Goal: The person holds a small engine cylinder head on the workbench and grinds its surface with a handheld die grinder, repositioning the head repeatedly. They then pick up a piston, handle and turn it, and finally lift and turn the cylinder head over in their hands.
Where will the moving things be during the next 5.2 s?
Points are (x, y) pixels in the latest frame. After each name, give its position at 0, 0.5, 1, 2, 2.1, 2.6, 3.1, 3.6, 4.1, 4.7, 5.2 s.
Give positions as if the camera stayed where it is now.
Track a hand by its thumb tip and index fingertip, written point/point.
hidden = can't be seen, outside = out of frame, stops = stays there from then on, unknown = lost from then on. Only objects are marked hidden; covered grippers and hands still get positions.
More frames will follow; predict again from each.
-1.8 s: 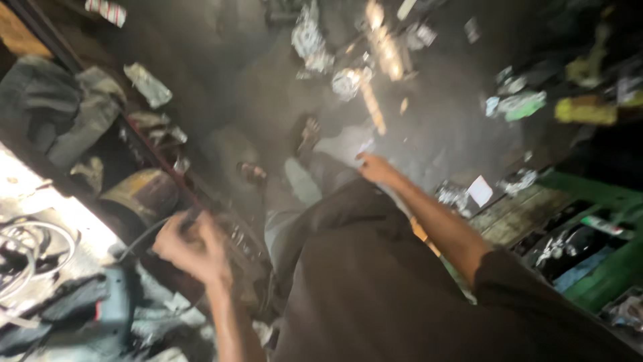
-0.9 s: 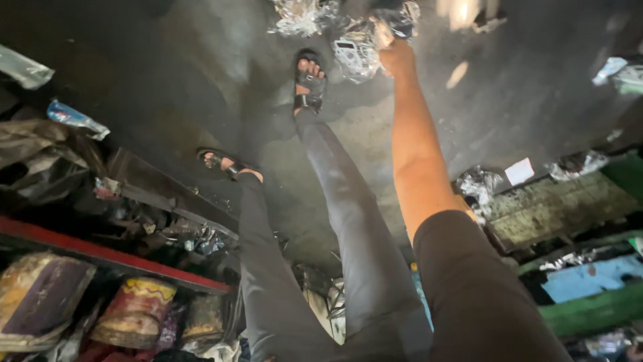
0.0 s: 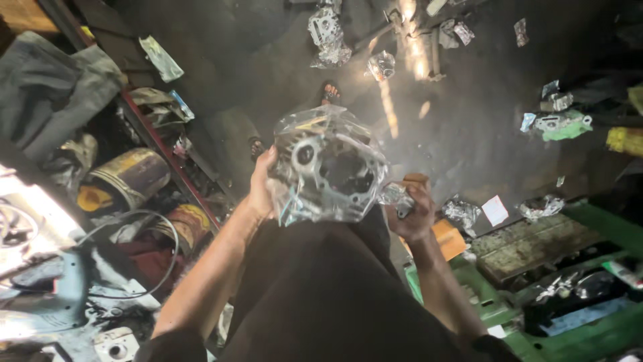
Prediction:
engine part in clear plastic bag: (332, 169) (333, 171) (338, 168) (365, 90) (365, 85) (369, 78) (369, 78) hidden hidden hidden hidden
left hand: (272, 150)/(307, 148) (243, 175)/(294, 152) (248, 166)/(298, 146) (258, 219)/(254, 218) (266, 223)/(262, 221) (292, 223)/(282, 220) (299, 217)/(281, 216) (323, 260)/(319, 264) (282, 290)/(278, 284) (198, 341)/(193, 335) (137, 339)/(145, 344)
right hand: (389, 196)/(410, 185) (402, 235)/(417, 253) (408, 245)/(423, 262) (374, 80)/(379, 80) (369, 70)/(379, 73) (375, 65)/(383, 66) (376, 98)/(376, 103) (284, 177)/(274, 168) (222, 259)/(202, 260) (187, 289)/(174, 290) (129, 302)/(125, 288)

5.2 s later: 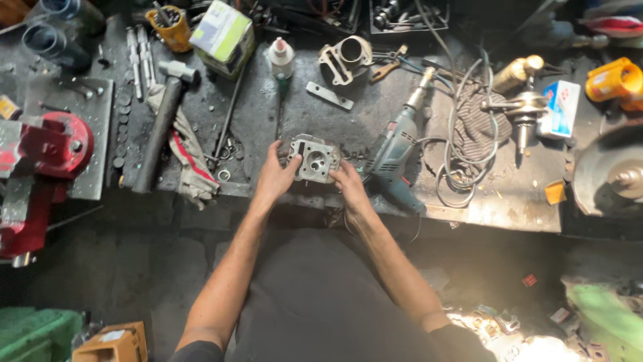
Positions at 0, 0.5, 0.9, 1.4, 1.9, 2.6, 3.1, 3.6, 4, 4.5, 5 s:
small aluminium cylinder head: (314, 160) (263, 141) (282, 149) (274, 129) (271, 132) stops
corded drill-style grinder: (395, 147) (395, 147) (398, 149) (426, 145) (395, 190) (355, 186) (364, 199) (354, 193) (355, 191) (357, 187) (353, 193)
left hand: (298, 156)/(277, 140) (276, 179)/(281, 176) (268, 148)/(254, 150) (272, 118)/(254, 121) (267, 102)/(265, 108) (275, 102)/(275, 105) (282, 104)/(280, 110) stops
right hand: (333, 174)/(335, 161) (278, 135)/(272, 116) (362, 174)/(414, 149) (398, 188)/(435, 155) (419, 248)/(407, 217) (371, 226)/(371, 181) (383, 244)/(383, 199) (373, 234)/(371, 187) (377, 234)/(369, 186) (378, 227)/(372, 181) (375, 233)/(369, 188)

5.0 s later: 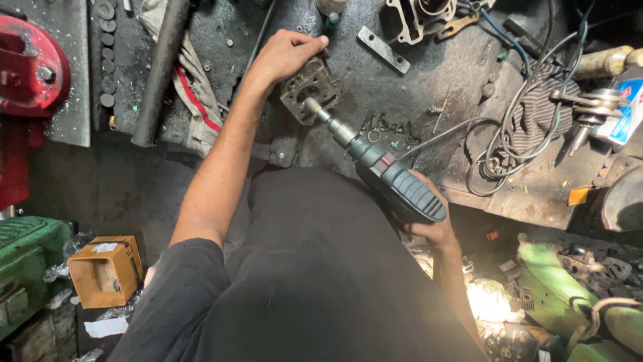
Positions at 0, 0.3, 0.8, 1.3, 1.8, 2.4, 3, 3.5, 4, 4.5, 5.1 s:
corded drill-style grinder: (390, 174) (388, 177) (388, 176) (385, 174) (384, 173) (382, 175) (403, 173) (386, 178) (381, 183) (384, 181) (350, 187)
left hand: (324, 42)/(317, 51) (323, 41)/(318, 51) (323, 40)/(318, 50) (323, 38)/(317, 47) (322, 34)/(316, 46) (323, 33)/(320, 44) (315, 35)/(313, 45) (321, 45)/(311, 48) (319, 42)/(309, 46) (322, 43)/(312, 46) (306, 43)/(302, 47)
right hand: (411, 227)/(409, 172) (408, 230)/(405, 174) (404, 226)/(404, 173) (399, 224)/(406, 170) (396, 223)/(405, 168) (396, 222)/(404, 171) (411, 229)/(428, 173) (404, 231)/(402, 173) (395, 237)/(400, 180) (392, 234)/(400, 181) (354, 229)/(374, 183)

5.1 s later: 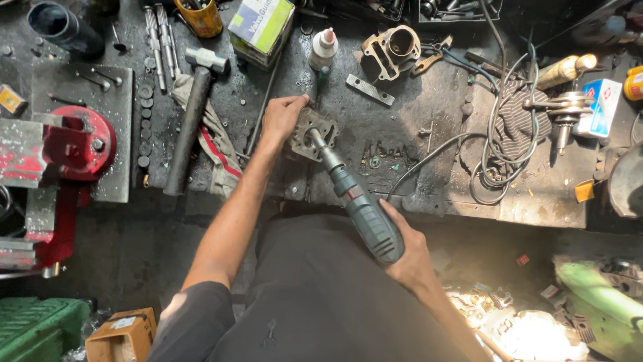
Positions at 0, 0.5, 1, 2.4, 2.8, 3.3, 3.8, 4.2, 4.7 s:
small aluminium cylinder head: (312, 135) (310, 130) (306, 129) (310, 141) (312, 142) (313, 143) (315, 140) (312, 139) (320, 148)
corded drill-style grinder: (362, 207) (340, 198) (361, 162) (373, 179) (371, 165) (361, 198) (350, 152) (391, 167) (426, 267)
left hand: (305, 96)/(302, 101) (300, 91)/(296, 97) (294, 90)/(292, 98) (307, 179)/(278, 135) (308, 179)/(279, 138) (308, 180)/(285, 137) (309, 179)/(288, 132) (307, 175)/(280, 128) (315, 182)/(296, 134)
right hand: (372, 247)/(383, 199) (351, 243)/(359, 183) (399, 219)/(382, 147) (413, 231)/(387, 163) (411, 216)/(390, 146) (382, 259)/(379, 184) (395, 180)/(354, 130) (431, 216)/(414, 154) (427, 333)/(447, 279)

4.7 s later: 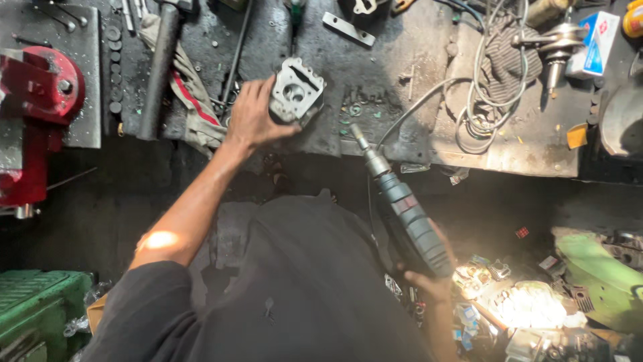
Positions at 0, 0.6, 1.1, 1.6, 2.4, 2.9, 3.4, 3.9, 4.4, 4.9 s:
small aluminium cylinder head: (297, 90) (308, 133) (307, 131) (309, 131) (309, 135) (316, 133) (317, 131) stops
corded drill-style grinder: (407, 211) (388, 236) (375, 228) (376, 229) (389, 221) (363, 223) (367, 221) (355, 220) stops
left hand: (294, 129)/(271, 75) (320, 109)/(320, 95) (322, 111)/(321, 98) (324, 112)/(323, 99) (324, 113)/(323, 100) (329, 111)/(328, 98) (329, 107)/(327, 94) (331, 107)/(330, 94) stops
right hand: (406, 273)/(429, 223) (399, 289)/(409, 240) (383, 278)/(391, 231) (388, 281)/(396, 233) (403, 268)/(404, 220) (375, 265)/(384, 226) (382, 239)/(381, 220) (363, 256)/(377, 221) stops

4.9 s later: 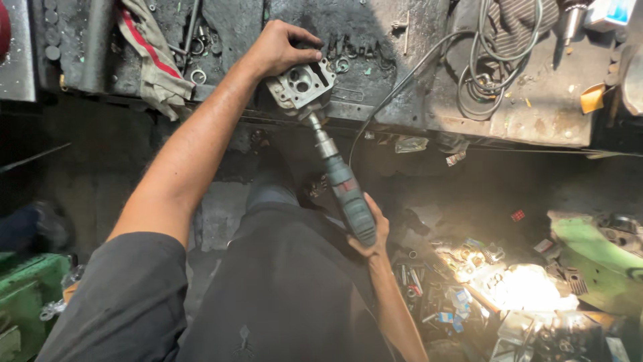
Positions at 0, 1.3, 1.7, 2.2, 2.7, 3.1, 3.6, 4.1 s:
small aluminium cylinder head: (300, 84) (301, 84) (273, 67) (272, 65) (271, 70) (271, 72) (276, 73) (277, 71)
corded drill-style grinder: (347, 191) (348, 193) (400, 216) (396, 208) (366, 192) (353, 168) (362, 159) (356, 154)
left hand: (319, 58)/(318, 43) (317, 58)/(317, 43) (247, 64)/(232, 59) (265, 35)/(259, 22) (288, 43)/(289, 35) (288, 35)/(292, 24) (294, 35)/(298, 26) (300, 35)/(303, 28)
right hand: (348, 233)/(364, 195) (348, 236)/(366, 195) (386, 268)/(415, 229) (384, 262)/(410, 221) (368, 247)/(385, 196) (360, 225)/(372, 174) (377, 210)/(385, 156) (382, 202)/(381, 148)

